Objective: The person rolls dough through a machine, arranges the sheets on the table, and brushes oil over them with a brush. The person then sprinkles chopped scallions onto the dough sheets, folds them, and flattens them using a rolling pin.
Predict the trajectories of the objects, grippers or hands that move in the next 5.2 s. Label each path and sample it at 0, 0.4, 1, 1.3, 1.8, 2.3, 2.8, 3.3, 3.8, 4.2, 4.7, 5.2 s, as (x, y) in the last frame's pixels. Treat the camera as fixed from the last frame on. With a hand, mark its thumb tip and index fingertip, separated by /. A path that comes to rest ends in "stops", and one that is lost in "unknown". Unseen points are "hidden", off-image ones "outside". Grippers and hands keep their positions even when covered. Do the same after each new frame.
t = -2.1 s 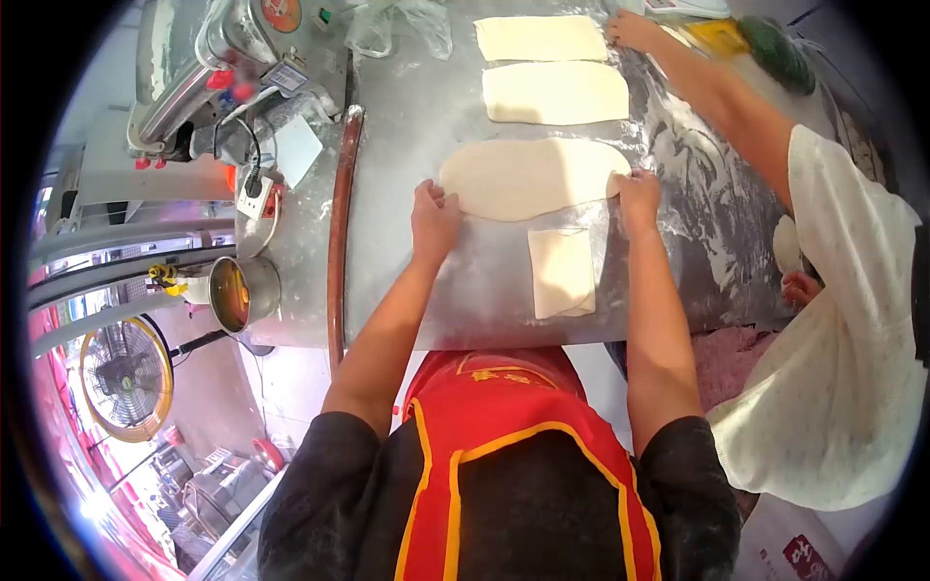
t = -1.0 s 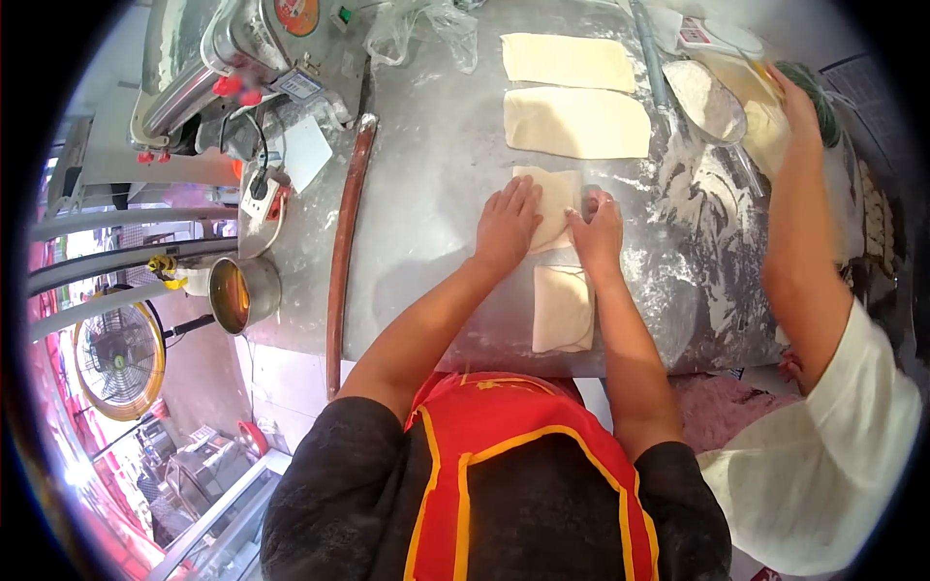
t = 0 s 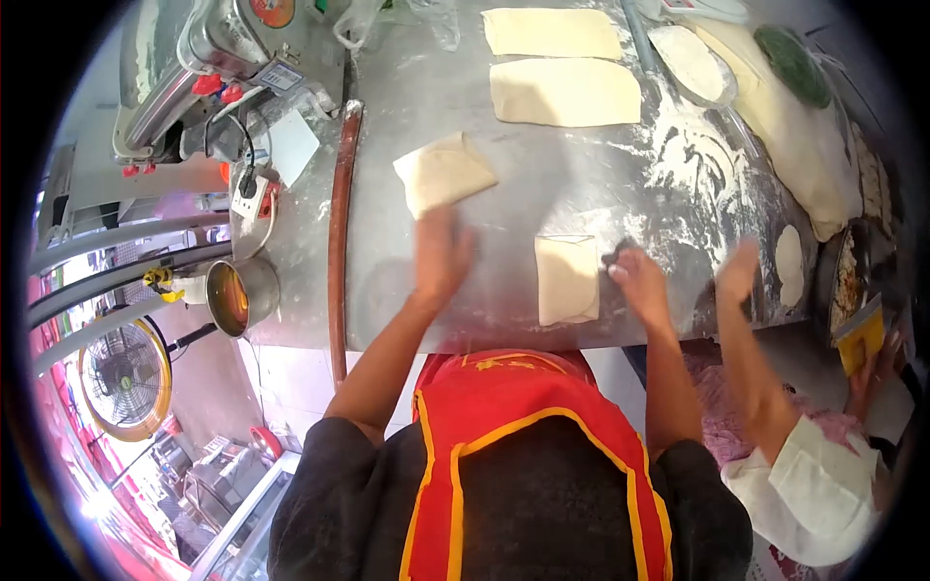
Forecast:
long dough sheet: (567, 279) (572, 286) (580, 229) (551, 235) (549, 247) (548, 245) (549, 252) hidden (163, 43) (149, 62) (155, 63) (174, 57)
left hand: (467, 232)/(453, 213) (574, 266)/(562, 242) (580, 231)/(565, 226) (542, 244)/(530, 209) (541, 242)/(531, 205) (524, 245)/(505, 237) (521, 246)/(511, 228) (112, 72)/(119, 80) (164, 150)/(165, 143) (178, 128)/(184, 121) (195, 108)/(199, 92) (210, 120)/(223, 94)
right hand: (612, 270)/(621, 256) (577, 303)/(593, 291) (600, 222)/(622, 193) (541, 239)/(565, 203) (554, 240)/(582, 203) (580, 236)/(588, 232) (573, 248)/(578, 236) unknown

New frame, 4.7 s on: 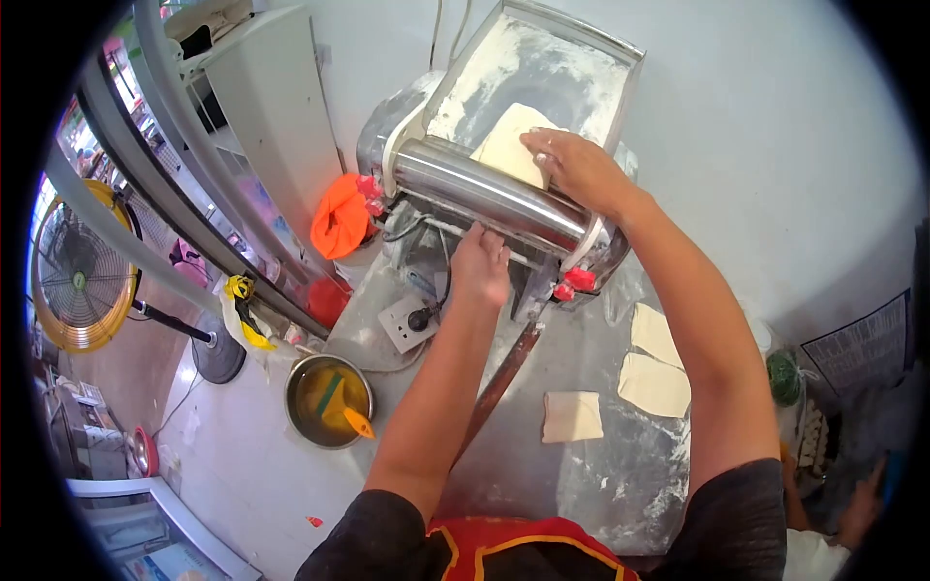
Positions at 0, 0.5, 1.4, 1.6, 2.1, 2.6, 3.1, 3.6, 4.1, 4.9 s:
long dough sheet: (514, 144) (509, 150) (469, 264) (466, 269) (457, 288) (445, 303) (456, 322) (631, 435) (643, 438) (610, 437)
left hand: (480, 224)/(493, 215) (455, 234)/(476, 222) (440, 277)/(456, 259) (436, 288)/(451, 269) (419, 316)/(438, 297) (402, 342)/(415, 321) (399, 358)/(411, 338) (577, 426)/(573, 417) (562, 405)/(547, 392) (535, 420)/(520, 413)
right hand: (545, 158)/(529, 140) (542, 159)/(525, 145) (541, 166)/(523, 158) (556, 136)/(540, 122) (500, 332)/(500, 327) (514, 233)/(487, 217) (514, 248)/(485, 237) (664, 422)/(653, 406) (667, 447)/(671, 436) (558, 418)/(566, 394)

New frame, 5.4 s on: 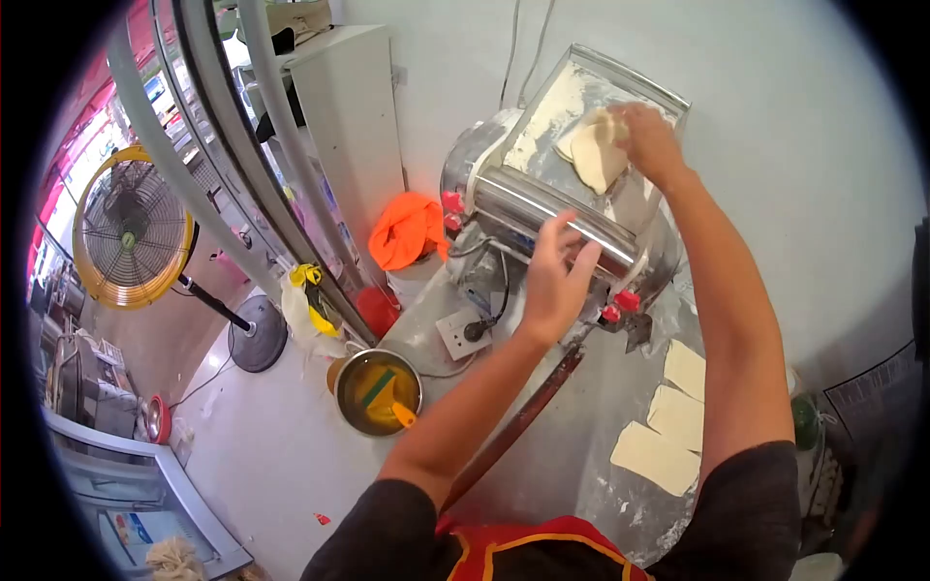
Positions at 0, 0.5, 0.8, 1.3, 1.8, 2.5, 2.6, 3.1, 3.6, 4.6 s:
oval dough sheet: (594, 151) (547, 171) (545, 178) (548, 184) (556, 190) (517, 274) (514, 273) (515, 281) (512, 296) (571, 433)
left hand: (593, 247)/(569, 217) (542, 298)/(530, 282) (533, 263)/(527, 256) (536, 233)/(558, 232) (524, 239)/(547, 235) (516, 269)/(538, 258) (511, 277)/(535, 267) (492, 306)/(508, 297) (478, 336)/(488, 324) (509, 453)/(506, 440)
right hand: (620, 142)/(615, 112) (583, 198)/(570, 176) (580, 179)/(566, 157) (578, 176)/(565, 161) (580, 175)/(568, 162) (571, 183)/(557, 172) (566, 181)/(555, 171) (563, 191)/(558, 184) (539, 315)/(522, 318) (635, 424)/(615, 403)

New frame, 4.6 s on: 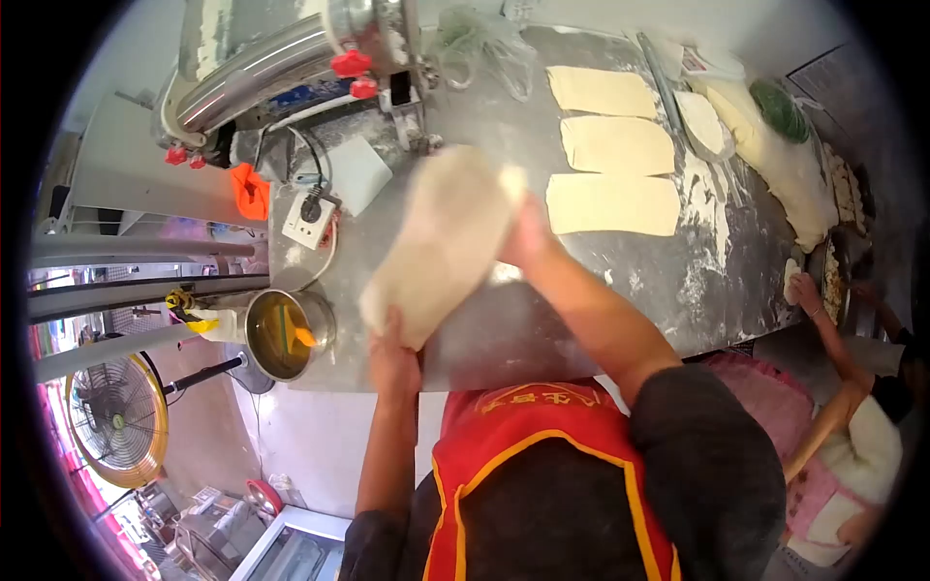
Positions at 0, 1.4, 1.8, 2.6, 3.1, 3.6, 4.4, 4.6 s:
oval dough sheet: (443, 240) (592, 289) stops
long dough sheet: (613, 203) (613, 203) (614, 203) (602, 219) stops
wide rectangular dough sheet: (618, 145) (618, 145) (618, 145) (618, 145) (603, 158) (592, 159) stops
narrow rectangular dough sheet: (602, 92) (602, 92) (602, 92) (602, 92) (602, 92) (599, 93) (571, 100) (579, 99)
left hand: (394, 307)/(394, 291) (508, 234)/(496, 224) (571, 208)/(552, 205) (588, 152)/(573, 157) (558, 163)/(548, 164) (566, 97)/(546, 98) (498, 237)/(483, 229) (326, 399)/(323, 402)
right hand: (513, 181)/(469, 173) (674, 226)/(686, 218) (661, 209)/(665, 203) (658, 153)/(661, 153) (648, 164)/(652, 160) (637, 98)/(640, 102) (594, 121)/(593, 97) (550, 158)/(532, 136)

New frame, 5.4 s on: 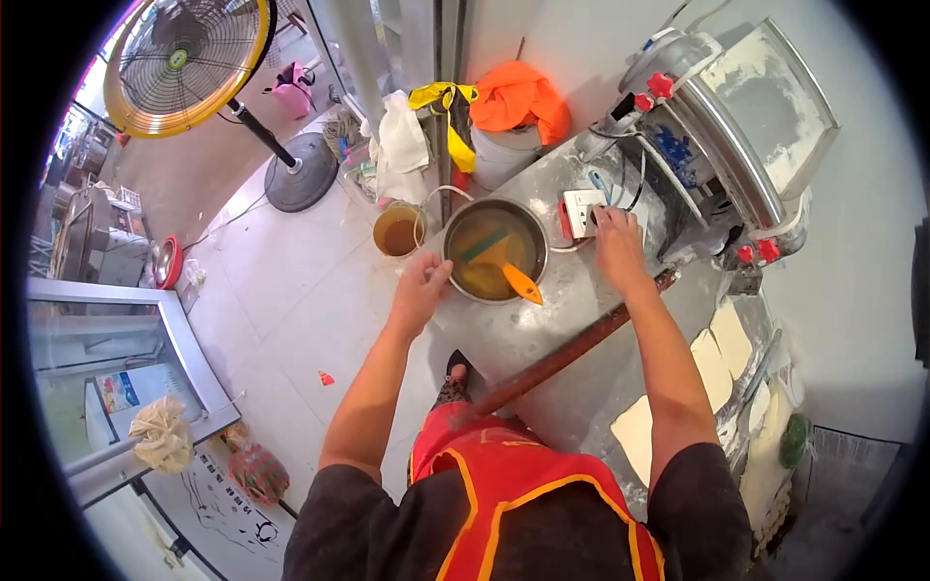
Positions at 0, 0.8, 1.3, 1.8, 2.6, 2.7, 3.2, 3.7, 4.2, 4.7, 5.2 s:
metal oil pot: (496, 250) (496, 250) (497, 250) (511, 259) (688, 347) (698, 353) (716, 341) (707, 330) (690, 349) (676, 355) (636, 346)
orange-handled pastry brush: (507, 270) (497, 258) (535, 229) (590, 258) (746, 368) (760, 369) (762, 353) (761, 368) (727, 411) (686, 445) (721, 435)
left hand: (450, 263)/(449, 269) (451, 258)/(448, 272) (452, 262)/(458, 263) (468, 275)/(469, 276) (674, 360)/(674, 359) (688, 365)/(688, 365) (707, 351)/(707, 353) (698, 344)/(699, 348) (676, 365)/(678, 368) (660, 372)/(661, 375) (611, 360)/(610, 363)
right hand: (596, 232)/(598, 214) (492, 273)/(490, 259) (534, 233)/(536, 232) (613, 268)/(607, 263) (769, 387)/(767, 382) (774, 388)/(773, 382) (774, 373)/(772, 368) (772, 377)/(770, 375) (741, 417)/(739, 414) (699, 451)/(697, 447) (739, 447)/(736, 442)

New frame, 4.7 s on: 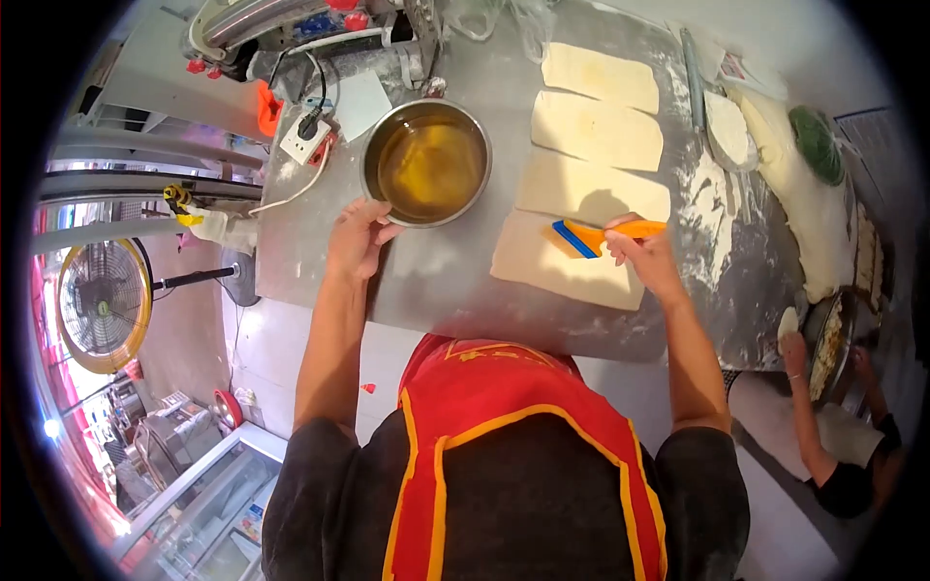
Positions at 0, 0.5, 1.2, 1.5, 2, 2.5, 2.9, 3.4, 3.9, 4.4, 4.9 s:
oval dough sheet: (567, 261) (567, 261) (567, 261) (567, 261) (559, 253) (543, 249) (548, 252) (570, 256) (555, 256) (571, 260) (571, 260)
long dough sheet: (593, 193) (593, 193) (593, 193) (593, 193) (593, 193) (593, 193) (593, 193) (593, 193) (593, 193) (591, 193) (565, 188)
metal oil pot: (426, 163) (359, 201) (281, 239) stops
orange-handled pastry brush: (599, 237) (547, 201) (269, 257) stops
left hand: (387, 204)/(387, 206) (320, 243)/(319, 246) (264, 280)/(263, 283) (259, 272)/(258, 275) (281, 315)/(291, 312) (361, 302)/(371, 304) (405, 282)/(411, 284) (495, 262)/(491, 254) (495, 264)/(492, 257) (489, 226)/(485, 203) (497, 214)/(490, 185)
right hand: (610, 235)/(609, 231) (580, 197)/(575, 192) (291, 284)/(279, 260) (599, 273)/(622, 263) (607, 255)/(616, 246) (551, 232)/(552, 227) (577, 255)/(579, 245) (637, 266)/(639, 264) (602, 271)/(603, 269) (659, 211)/(666, 213) (571, 187)/(571, 182)

